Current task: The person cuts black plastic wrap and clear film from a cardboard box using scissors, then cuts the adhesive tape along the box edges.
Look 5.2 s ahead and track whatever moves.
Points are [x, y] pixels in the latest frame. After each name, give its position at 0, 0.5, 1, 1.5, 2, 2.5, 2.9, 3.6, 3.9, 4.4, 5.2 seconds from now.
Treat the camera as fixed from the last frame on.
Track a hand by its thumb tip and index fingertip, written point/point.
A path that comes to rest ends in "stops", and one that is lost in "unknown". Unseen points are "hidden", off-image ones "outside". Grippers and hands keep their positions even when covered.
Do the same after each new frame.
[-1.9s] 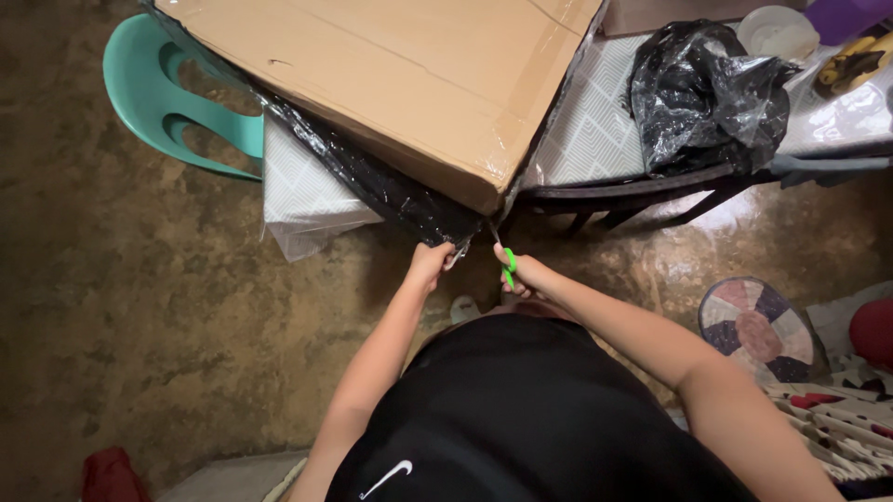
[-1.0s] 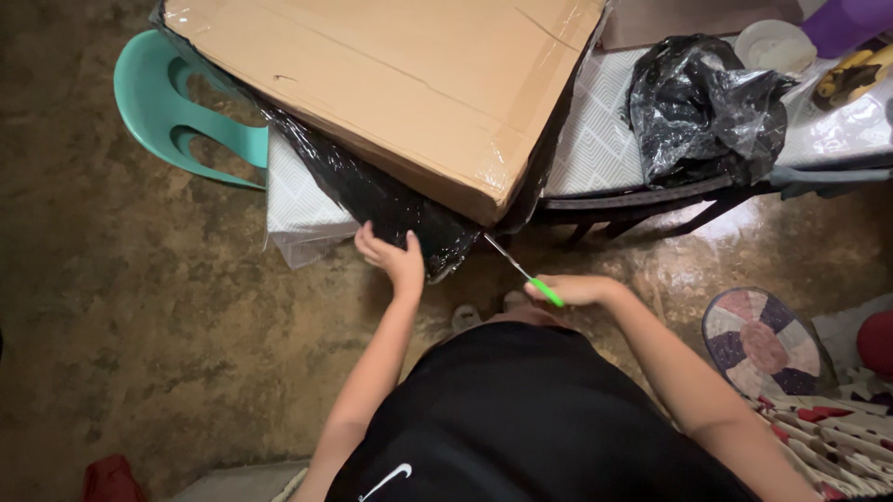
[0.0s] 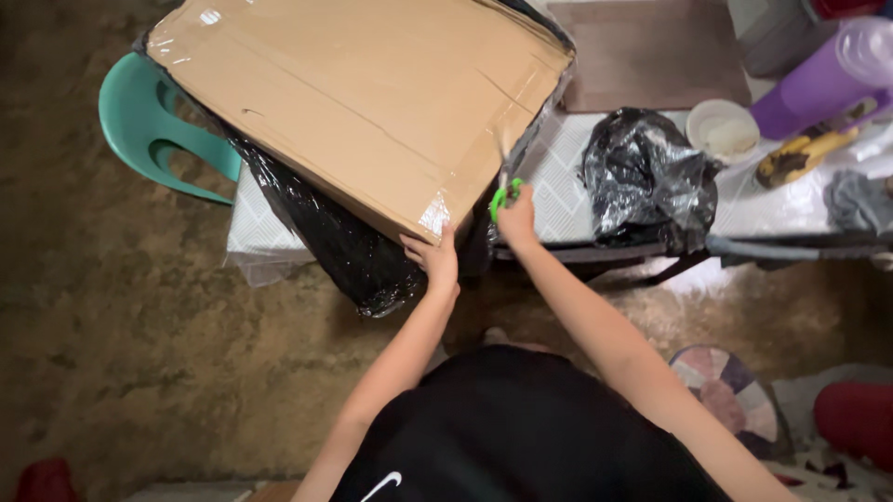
green-handled scissors: [504, 179] [501, 171] [397, 224] [343, 224] [472, 208] [534, 170] [517, 182] [470, 216] [478, 218] [466, 201] hidden
large cardboard box: [366, 98] [388, 86] [390, 75] [364, 77] [336, 101] [368, 91] [376, 80] [400, 84] [383, 91] stops
black plastic wrap: [342, 248] [356, 242] [324, 249] [296, 248] [255, 262] [294, 260] [304, 243] [285, 206] [278, 201] [286, 204] [281, 212]
left hand: [450, 222]/[402, 236] [448, 216]/[407, 221] [322, 223]/[302, 213] [279, 216]/[262, 206] [395, 239]/[389, 220] [440, 234]/[437, 225] [405, 241]/[407, 233] [403, 260]/[402, 240] [420, 263]/[413, 249] [414, 258]/[412, 250] [410, 255]/[407, 252]
right hand: [494, 201]/[514, 185] [486, 197]/[498, 182] [395, 240]/[402, 225] [344, 242]/[355, 230] [453, 219]/[473, 215] [524, 184]/[549, 178] [513, 204]/[532, 193] [457, 234]/[479, 224] [477, 242]/[485, 222] [483, 225]/[470, 203] [408, 229]/[401, 208]

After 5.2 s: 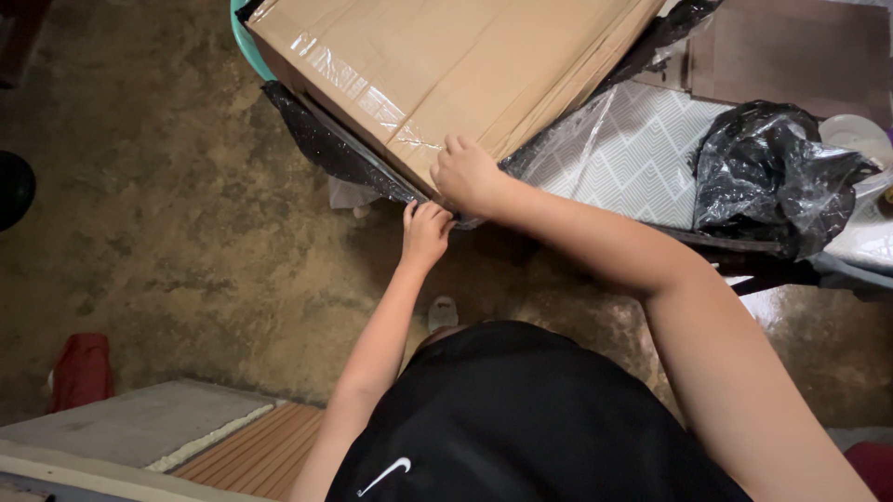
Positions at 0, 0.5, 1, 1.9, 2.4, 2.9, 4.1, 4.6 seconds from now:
green-handled scissors: hidden hidden hidden [505, 200] [490, 202] hidden [511, 254] [499, 272]
black plastic wrap: [335, 151] [338, 152] [338, 145] [349, 153] [346, 159] [339, 161] [355, 175] [350, 173]
left hand: [451, 224]/[449, 220] [452, 223]/[450, 218] [449, 224]/[449, 217] [450, 233]/[447, 229] [447, 232]/[451, 224] [447, 232]/[445, 225] [439, 251]/[436, 242] [445, 223]/[452, 239]
right hand: [455, 197]/[453, 174] [455, 215]/[456, 198] [454, 216]/[460, 204] [506, 220]/[508, 216] [489, 227]/[492, 221] [448, 237]/[454, 227] [523, 275]/[539, 252] [500, 289]/[519, 287]

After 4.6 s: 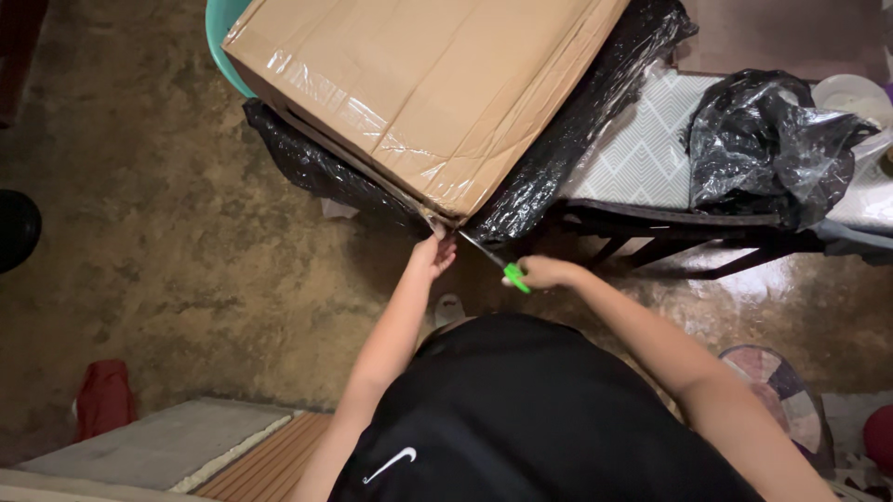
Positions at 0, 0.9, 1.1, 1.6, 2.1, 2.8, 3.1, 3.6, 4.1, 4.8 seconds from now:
green-handled scissors: [501, 264] [473, 262] [473, 261] [503, 285] [503, 282] [525, 266] [537, 217] [567, 157] [583, 158] [460, 219]
large cardboard box: [433, 59] [433, 59] [433, 59] [433, 59] [433, 59] [433, 59] [433, 59] [418, 49] [441, 43] [447, 46]
black plastic wrap: [342, 181] [343, 179] [343, 180] [343, 183] [336, 184] [322, 195] [330, 200] [330, 200] [347, 199] [483, 204]
left hand: [442, 221]/[451, 236] [448, 228]/[442, 236] [449, 230]/[440, 238] [438, 236]/[432, 243] [440, 231]/[441, 230] [436, 244]/[431, 257] [404, 233]/[381, 245] [456, 210]/[410, 215] [452, 207]/[411, 204] [313, 191]/[293, 174]
right hand: [503, 281]/[522, 277] [466, 257]/[480, 291] [463, 257]/[479, 288] [482, 270]/[501, 300] [505, 254]/[499, 298] [534, 250]/[518, 285] [516, 221]/[533, 228] [551, 167]/[580, 160] [560, 161]/[569, 156] [462, 231]/[467, 223]

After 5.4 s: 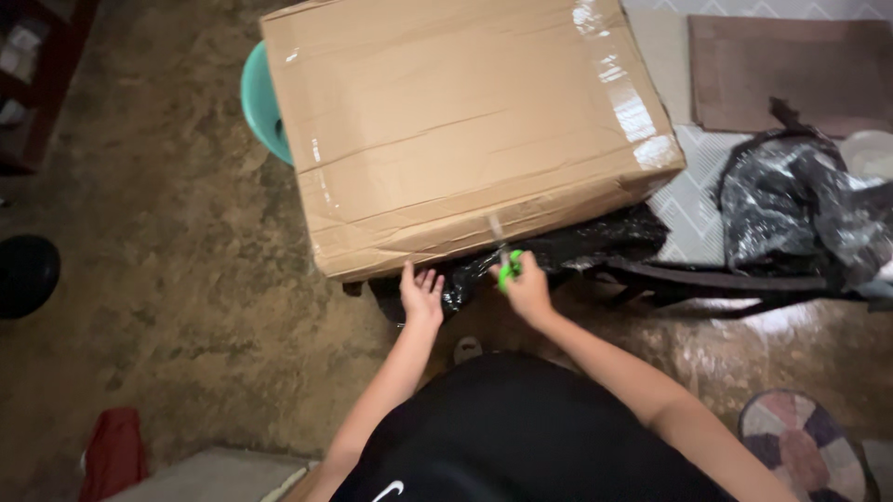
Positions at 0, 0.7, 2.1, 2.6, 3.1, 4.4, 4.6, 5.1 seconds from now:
green-handled scissors: [505, 257] [635, 159] [613, 232] [520, 264] [544, 259] [602, 300] [606, 298] [611, 294]
large cardboard box: [460, 125] [427, 138] [455, 118] [453, 116] [428, 113] stops
black plastic wrap: [537, 259] [537, 259] [537, 259] [537, 259] [537, 259] [608, 195] [598, 232] [584, 234]
left hand: [402, 264]/[411, 264] [469, 241]/[472, 253] [419, 220]/[398, 222] [383, 190]/[345, 188] [457, 221]/[449, 200] [510, 268]/[501, 259] [542, 288]/[541, 286] [573, 296]/[573, 294]
right hand: [493, 268]/[511, 264] [631, 179]/[650, 169] [603, 253]/[616, 245] [513, 282]/[525, 274] [531, 271]/[529, 267] [599, 315]/[594, 320] [603, 315]/[598, 319] [606, 311]/[608, 320]

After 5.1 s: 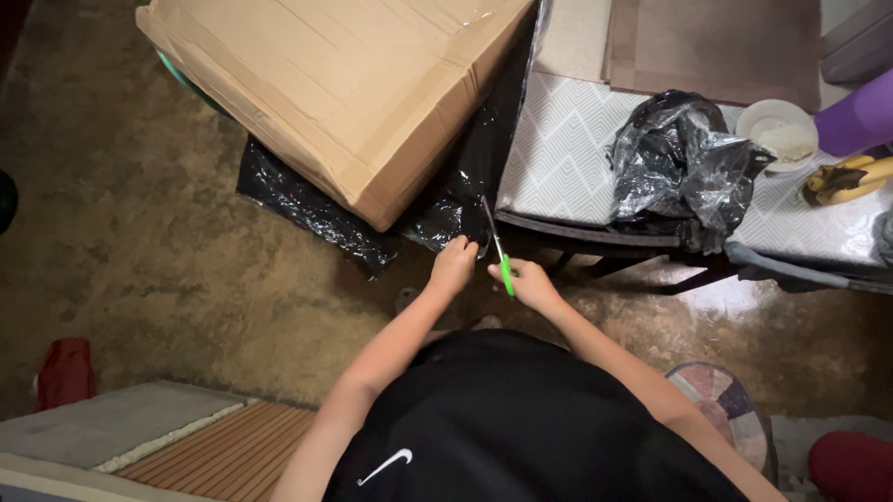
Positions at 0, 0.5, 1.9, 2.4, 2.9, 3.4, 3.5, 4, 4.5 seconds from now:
green-handled scissors: [500, 252] [508, 231] outside outside [603, 63] [586, 99] [580, 98] [589, 110] [578, 146]
large cardboard box: [346, 63] [346, 63] [362, 50] [360, 48] [405, 31] [414, 20] [408, 21] [373, 15] [373, 15]
black plastic wrap: [453, 188] [452, 173] [452, 173] [452, 173] [452, 173] [452, 173] [452, 173] [452, 173] [358, 216]
left hand: [471, 254]/[471, 252] [468, 236]/[451, 198] [356, 190]/[324, 195] [338, 192]/[303, 185] [310, 181]/[289, 151] [285, 145]/[277, 115] [287, 140]/[275, 110] [404, 126]/[397, 106] [505, 164]/[496, 140]
right hand: [490, 269]/[497, 279] [493, 236]/[508, 242] [516, 4]/outside [548, 2]/outside [599, 83]/[618, 69] [579, 121]/[602, 109] [576, 121]/[598, 108] [572, 130]/[592, 131] [588, 166]/[602, 152]

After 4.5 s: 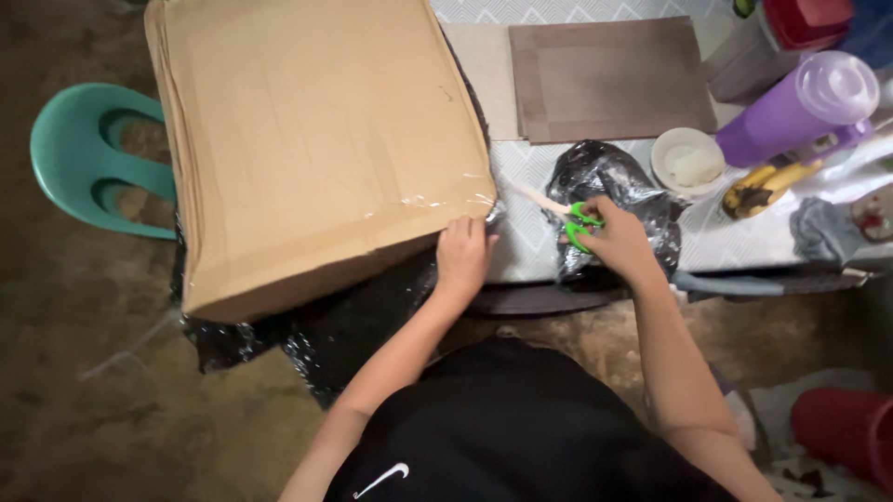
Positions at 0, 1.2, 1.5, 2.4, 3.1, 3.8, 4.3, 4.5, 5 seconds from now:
green-handled scissors: [561, 212] [503, 140] [475, 144] [502, 195] [513, 173] [531, 169] [528, 175] [538, 169] [486, 174]
black plastic wrap: [363, 328] [391, 298] [393, 295] [396, 293] [397, 299] [393, 305] stops
left hand: [496, 241]/[483, 220] [503, 206]/[499, 205] [505, 204]/[500, 204] [504, 209]/[500, 209] [507, 215]/[501, 210] [501, 217]/[499, 210] stops
right hand: [576, 230]/[585, 213] [514, 123]/[496, 122] [471, 121]/[460, 129] [468, 195]/[465, 191] [538, 198]/[522, 188] [554, 192]/[541, 182] [543, 178]/[533, 167] [557, 177]/[551, 169] [509, 198]/[503, 190]

